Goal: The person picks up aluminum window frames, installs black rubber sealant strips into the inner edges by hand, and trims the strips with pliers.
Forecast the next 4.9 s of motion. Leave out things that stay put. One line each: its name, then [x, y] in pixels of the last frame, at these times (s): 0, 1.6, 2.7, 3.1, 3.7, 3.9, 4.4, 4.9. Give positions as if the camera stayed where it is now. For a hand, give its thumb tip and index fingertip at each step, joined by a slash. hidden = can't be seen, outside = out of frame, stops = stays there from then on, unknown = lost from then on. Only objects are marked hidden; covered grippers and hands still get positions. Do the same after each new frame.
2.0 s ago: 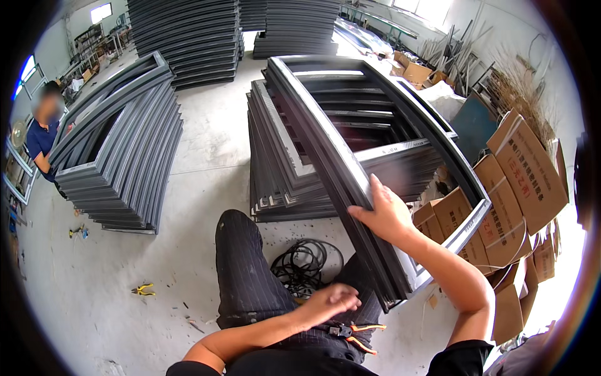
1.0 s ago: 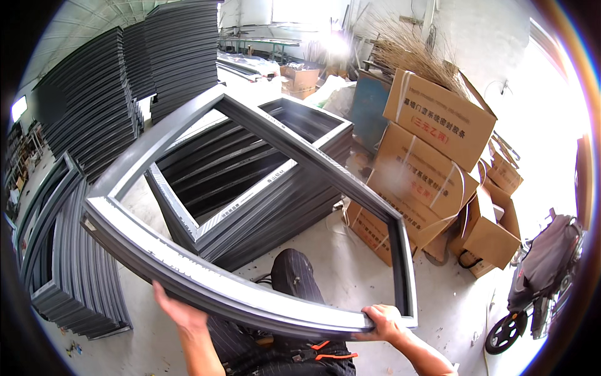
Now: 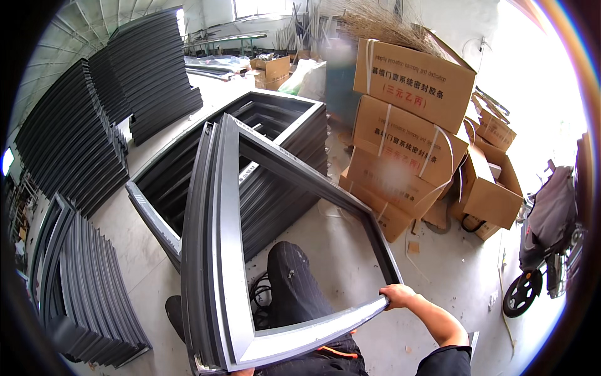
dark gray aluminum window frame: [286, 249] [398, 174] [416, 190] stops
orange-handled pliers: [333, 351] [333, 351] [333, 351] [318, 327] [258, 294] [269, 306] [255, 299] [232, 288]
black rubber sealant strip: [260, 296] [260, 296] [260, 296] [260, 296] [260, 296] [260, 296] [228, 312] [212, 304]
left hand: [246, 350]/[248, 336] [252, 288]/[255, 283] [203, 298]/[202, 293] [177, 280]/[173, 275] [181, 302]/[183, 302] [184, 299]/[186, 300] [187, 304]/[188, 305] [202, 304]/[205, 305]
right hand: [385, 309]/[383, 297] [459, 225]/[477, 218] [395, 246]/[398, 242] [317, 329]/[318, 310] [260, 291]/[256, 293] [259, 311]/[262, 310] [282, 338]/[286, 334] [241, 297]/[242, 291]

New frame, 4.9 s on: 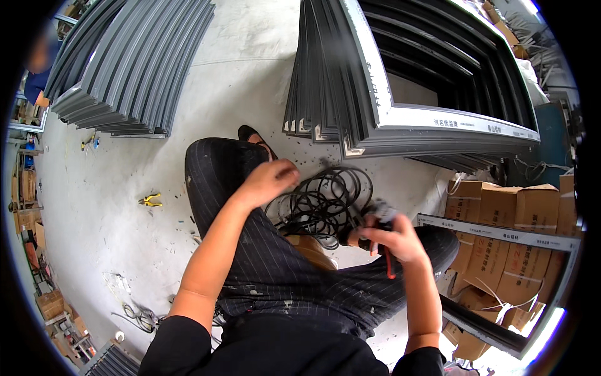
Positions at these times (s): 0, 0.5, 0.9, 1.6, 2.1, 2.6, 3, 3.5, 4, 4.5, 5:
dark gray aluminum window frame: [441, 61] [441, 61] [441, 61] [441, 61] [441, 61] [441, 61] [441, 61] [441, 61] [443, 44] [430, 60] [423, 71]
orange-handled pliers: [385, 235] [474, 316] [394, 283] [346, 286] [341, 285] [375, 286] [356, 315] stops
black rubber sealant strip: [324, 205] [328, 257] [341, 239] [332, 228] [329, 229] [327, 228] [336, 224] [328, 202] [337, 202] [331, 218] [323, 207]
left hand: [296, 175]/[296, 175] [414, 310]/[417, 306] [358, 279]/[363, 285] [323, 272]/[326, 264] [319, 274]/[324, 266] [315, 256]/[312, 251] [326, 250]/[343, 251] [315, 150]/[323, 155] [347, 136]/[346, 144] [321, 171]/[322, 180] [318, 162]/[305, 165]
right hand: [366, 234]/[370, 224] [500, 292]/[500, 271] [398, 258]/[389, 255] [332, 298]/[338, 281] [330, 291]/[342, 266] [371, 294]/[383, 273] [342, 308]/[356, 280] [339, 249]/[351, 240] [348, 238]/[355, 226] [339, 245]/[347, 230] [341, 227]/[346, 218]

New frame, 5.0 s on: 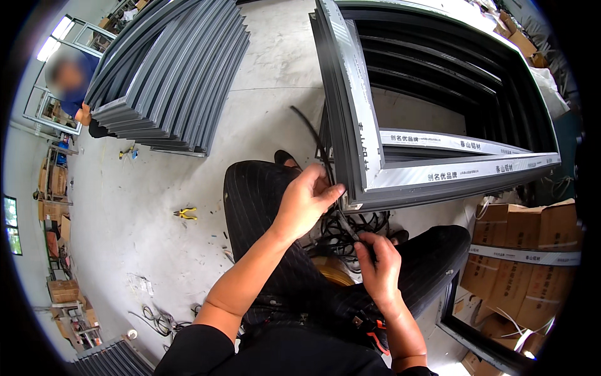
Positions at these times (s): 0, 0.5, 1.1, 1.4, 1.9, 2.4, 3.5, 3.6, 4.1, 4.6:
left hand: [341, 186]/[330, 189] [335, 188]/[333, 187] [340, 189]/[336, 184] [339, 190]/[334, 183] [340, 190]/[336, 189] [342, 203]/[343, 207] [333, 142]/[334, 151] [333, 133]/[333, 140] [328, 93]/[327, 103] [336, 152]/[338, 166]
right hand: [360, 246]/[365, 237] [351, 255]/[355, 248] [352, 256]/[353, 252] [350, 257]/[352, 252] [349, 256]/[351, 250] [347, 254]/[349, 248] [351, 238]/[352, 231] [350, 240]/[351, 232] [351, 243]/[351, 235] [352, 244]/[353, 235]

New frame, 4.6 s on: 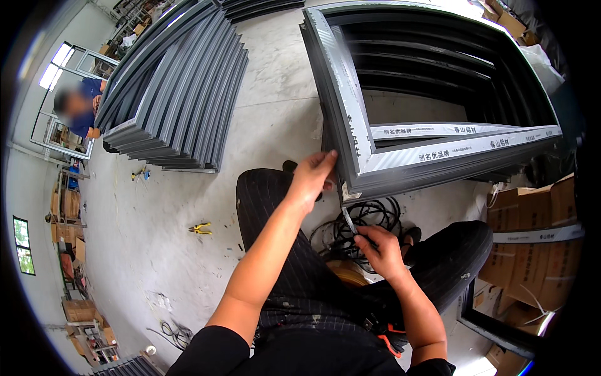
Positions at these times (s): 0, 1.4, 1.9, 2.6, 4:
black rubber sealant strip: [351, 227] [368, 232] [364, 233] [349, 238] [365, 233]
left hand: [335, 151]/[338, 165] [358, 198]/[357, 201] [336, 191]/[346, 199] [338, 195]/[344, 202] [361, 201]/[364, 205]
right hand: [359, 240]/[360, 231] [384, 203]/[385, 196] [385, 206]/[383, 197] [361, 219]/[355, 202] [481, 182]/[483, 148]

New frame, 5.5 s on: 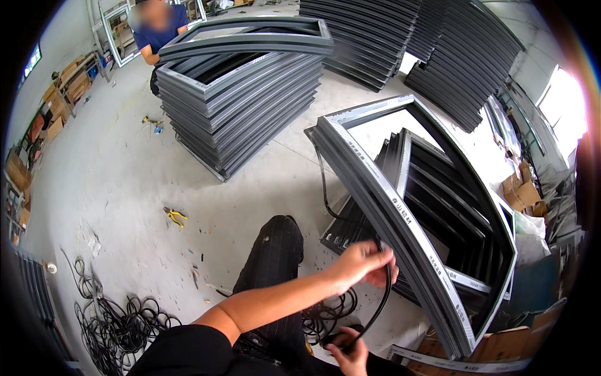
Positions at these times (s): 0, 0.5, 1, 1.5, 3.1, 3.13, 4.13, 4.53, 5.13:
dark gray aluminum window frame: [427, 207] [427, 207] [427, 207] [427, 207] [431, 218] [430, 218] [431, 206] [434, 210] [444, 225]
black rubber sealant strip: [362, 315] [335, 314] [339, 305] [343, 301] [344, 316] [344, 316] [352, 303] [347, 305] [353, 329]
left hand: [389, 252]/[392, 261] [332, 190]/[331, 198] [314, 141]/[315, 146] [315, 143]/[314, 147] [367, 212]/[359, 219] [368, 214]/[360, 220] [341, 140]/[341, 151] [370, 188]/[365, 192] [392, 246]/[374, 223]
right hand: [335, 346]/[343, 332] [484, 354]/[487, 351] [470, 374]/[466, 375] [472, 368]/[466, 370] [460, 343]/[451, 347] [458, 343]/[449, 347] [459, 324]/[456, 326] [451, 331]/[446, 336] [449, 328]/[447, 332]

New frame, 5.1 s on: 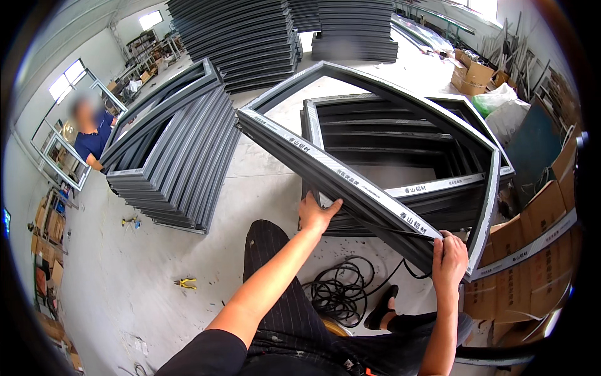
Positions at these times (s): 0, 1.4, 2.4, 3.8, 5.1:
dark gray aluminum window frame: [376, 152] [386, 164] [410, 166] [373, 155] [358, 141]
black rubber sealant strip: [340, 290] [356, 286] [375, 290] [333, 296] [311, 278]
left hand: [340, 200]/[316, 192] [360, 237]/[370, 227] [423, 287]/[436, 275] [334, 215]/[345, 205] [357, 186]/[342, 161]
right hand: [441, 239]/[445, 244] [471, 283]/[474, 273] [464, 307]/[462, 304] [477, 264]/[483, 252] [442, 259]/[454, 237]

